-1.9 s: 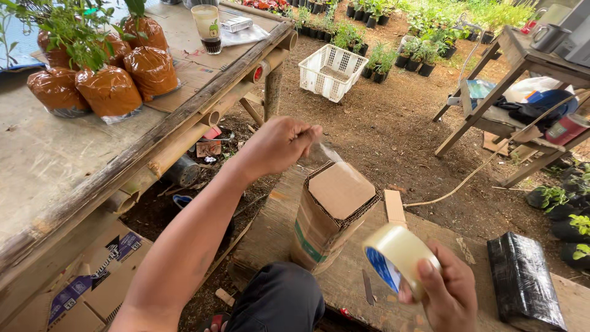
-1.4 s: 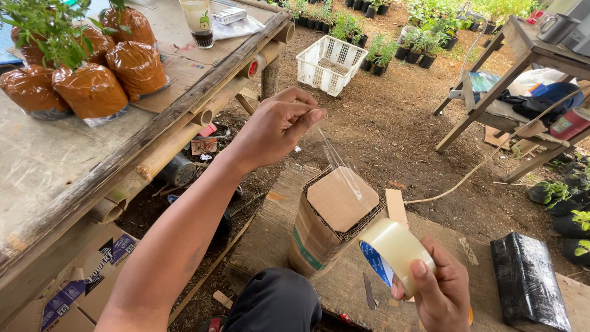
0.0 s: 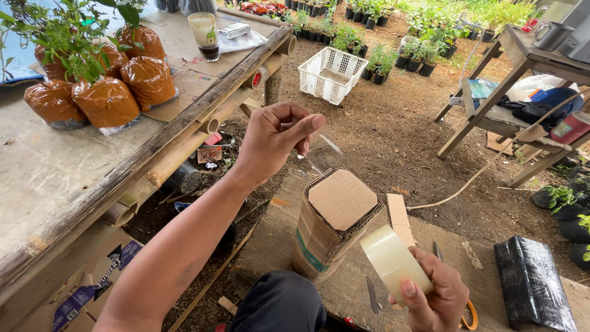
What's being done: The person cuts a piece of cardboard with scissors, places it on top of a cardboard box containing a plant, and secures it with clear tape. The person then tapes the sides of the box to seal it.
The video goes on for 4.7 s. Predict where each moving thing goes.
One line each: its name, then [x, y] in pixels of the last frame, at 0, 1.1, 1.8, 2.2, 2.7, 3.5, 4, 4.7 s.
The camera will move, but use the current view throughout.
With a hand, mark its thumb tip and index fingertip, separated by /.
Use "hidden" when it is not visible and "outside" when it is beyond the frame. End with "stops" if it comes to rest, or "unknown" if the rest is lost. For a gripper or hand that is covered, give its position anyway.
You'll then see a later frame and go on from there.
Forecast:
roll of clear tape: [395, 265] [392, 258] [395, 271] [434, 312] [427, 319] [418, 317] [416, 313] [398, 297]
tall cardboard box: [332, 226] [332, 226] [336, 230] [346, 254] [347, 255] [349, 258] [348, 256] [340, 248]
left hand: [317, 122]/[315, 128] [315, 146]/[313, 156] [320, 158]/[319, 167] [330, 183]/[328, 191] [339, 180]/[332, 189] [327, 187]/[324, 195] [338, 206]/[329, 213] [327, 195]/[328, 197]
right hand: [406, 275]/[400, 267] [415, 253]/[403, 259] [415, 271]/[395, 267] [439, 309]/[435, 301] [432, 315]/[435, 319] [426, 306]/[423, 307] [428, 305]/[426, 309] [412, 286]/[402, 295]

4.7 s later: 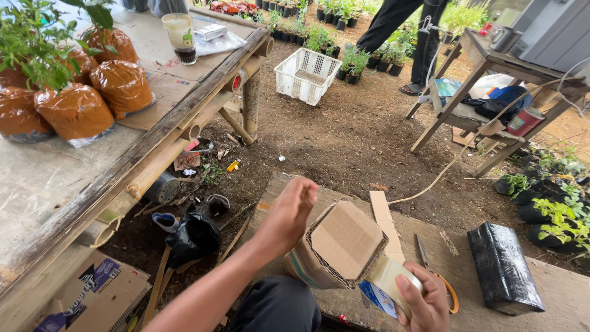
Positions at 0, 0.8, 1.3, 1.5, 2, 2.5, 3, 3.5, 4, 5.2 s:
roll of clear tape: [389, 289] [381, 258] [382, 265] [378, 265] [377, 270] [377, 269] [366, 281] [368, 280] [360, 287] [350, 266]
tall cardboard box: [334, 247] [325, 235] [330, 243] [327, 242] [328, 245] [323, 239] [326, 228] [337, 224] [333, 224] [334, 211]
left hand: [318, 196]/[318, 198] [331, 277]/[349, 194] [334, 284]/[351, 206] [330, 283]/[348, 204] [332, 294]/[350, 205] [321, 284]/[313, 180] [333, 267]/[341, 213] [354, 252]/[327, 190] [347, 249]/[331, 201] [346, 232]/[349, 204]
right hand: [401, 277]/[392, 286] [386, 245]/[380, 261] [388, 256]/[390, 273] [383, 254]/[385, 271] [383, 265]/[386, 280] [386, 263]/[380, 271] [381, 270]/[368, 284] [384, 270]/[364, 273] [372, 280]/[356, 282] [362, 253]/[352, 264]

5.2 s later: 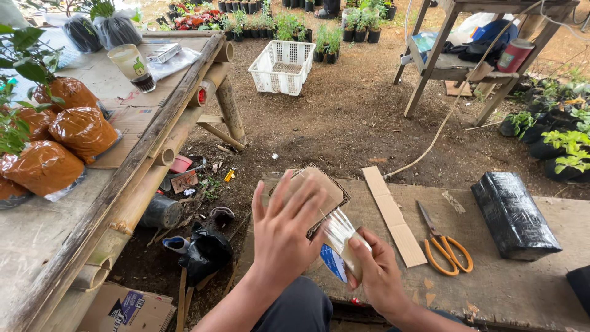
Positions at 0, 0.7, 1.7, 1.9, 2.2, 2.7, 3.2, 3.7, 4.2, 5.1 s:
roll of clear tape: [343, 254] [338, 252] [338, 255] [338, 254] [339, 261] [323, 277] [319, 273] [317, 273] [317, 271] [328, 277]
tall cardboard box: [309, 205] [299, 207] [293, 202] [293, 202] [308, 220] [319, 212] [314, 205] [307, 206] [312, 204] [312, 204]
left hand: [326, 222]/[322, 194] [314, 227]/[332, 193] [315, 250]/[331, 214] [320, 253]/[331, 217] [336, 270]/[295, 227] [325, 243]/[297, 177] [320, 239]/[293, 173] [311, 241]/[268, 188] [327, 289]/[313, 254] [341, 299]/[323, 249]
right hand: [352, 239]/[345, 251] [348, 238]/[338, 235] [349, 247]/[344, 258] [346, 253]/[343, 256] [349, 247]/[346, 232] [329, 245]/[318, 209] [324, 245]/[325, 189] [374, 239]/[379, 227] [369, 275]/[368, 253] [364, 267]/[360, 247]

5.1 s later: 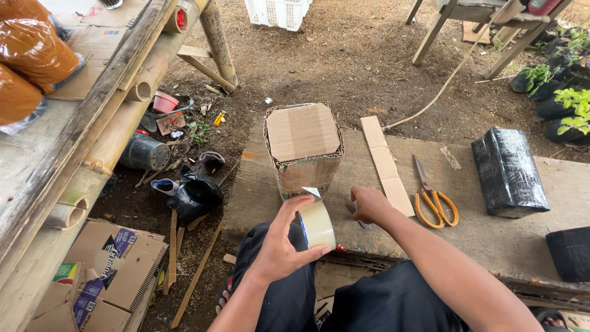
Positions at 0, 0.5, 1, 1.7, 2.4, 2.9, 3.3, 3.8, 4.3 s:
roll of clear tape: [315, 227] [310, 227] [311, 228] [309, 224] [314, 223] [334, 258] [338, 270] [340, 277] [346, 277]
tall cardboard box: [304, 152] [304, 152] [304, 152] [304, 152] [307, 152] [304, 153] [305, 153] [303, 150] [289, 152]
small dark metal blade: [358, 215] [353, 188] [341, 193] [330, 194] hidden hidden hidden [330, 200] [330, 200]
left hand: [327, 248]/[312, 199] [325, 247]/[315, 202] [324, 249]/[311, 202] [324, 244]/[311, 202] [330, 241]/[314, 199] [343, 274]/[343, 230] [341, 285]/[355, 247] [342, 296]/[359, 257] [342, 294]/[360, 264]
right hand: [352, 218]/[350, 198] [364, 190]/[362, 191] [359, 196]/[356, 191] [341, 199]/[336, 193] [302, 192]/[307, 175] [302, 197]/[305, 169] [301, 197]/[307, 172] [322, 183]/[348, 125] [274, 165]/[321, 82]

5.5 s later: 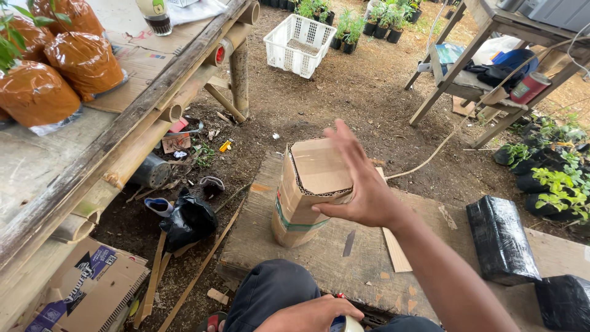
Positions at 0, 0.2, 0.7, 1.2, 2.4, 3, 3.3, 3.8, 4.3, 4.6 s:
tall cardboard box: [311, 192] [313, 192] [310, 191] [302, 193] [324, 200] [339, 236] [351, 219] [339, 202] [329, 209] [321, 219]
left hand: outside/[362, 316] outside/[357, 316] [351, 331]/[363, 326] [347, 331]/[364, 317] outside/[360, 320] outside/[357, 323] outside/[359, 327] [344, 331]/[359, 324] stops
right hand: [313, 212]/[327, 129] [322, 215]/[354, 155] [311, 241]/[336, 175] [329, 210]/[306, 129] [314, 227]/[342, 170] [331, 280]/[371, 193] [334, 258]/[375, 176] [344, 219]/[347, 135] [360, 232]/[322, 152] [360, 243]/[315, 167]

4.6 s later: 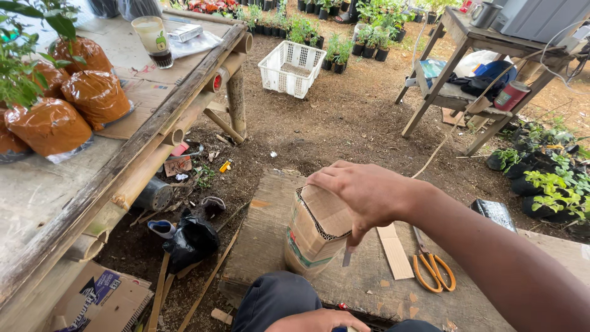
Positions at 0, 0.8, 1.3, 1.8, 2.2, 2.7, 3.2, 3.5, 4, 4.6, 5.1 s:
roll of clear tape: [343, 330] [317, 254] [300, 264] [381, 218] [345, 151] [351, 167] [364, 205] [408, 235] [458, 266] [430, 241] [408, 275]
tall cardboard box: [317, 229] [345, 216] [345, 216] [316, 222] [327, 221] [326, 220] [323, 230] [350, 244] [351, 258] [347, 237] [341, 238]
left hand: outside/[372, 331] [319, 249]/[330, 228] [285, 202]/[285, 184] [286, 157]/[303, 154] [293, 166]/[318, 174] [299, 178]/[317, 187] [305, 195]/[317, 206] [316, 228]/[323, 214] [381, 297]/[363, 197] [363, 240]/[362, 191] [346, 250]/[345, 196]
right hand: [356, 251]/[310, 180] [349, 301]/[339, 289] [331, 309]/[323, 300] [419, 238]/[383, 198] [374, 134]/[354, 136] [378, 154]/[356, 152] [392, 209]/[372, 196] [450, 248]/[424, 249] [530, 269]/[486, 305] [463, 221]/[442, 226] [420, 261]/[413, 275]

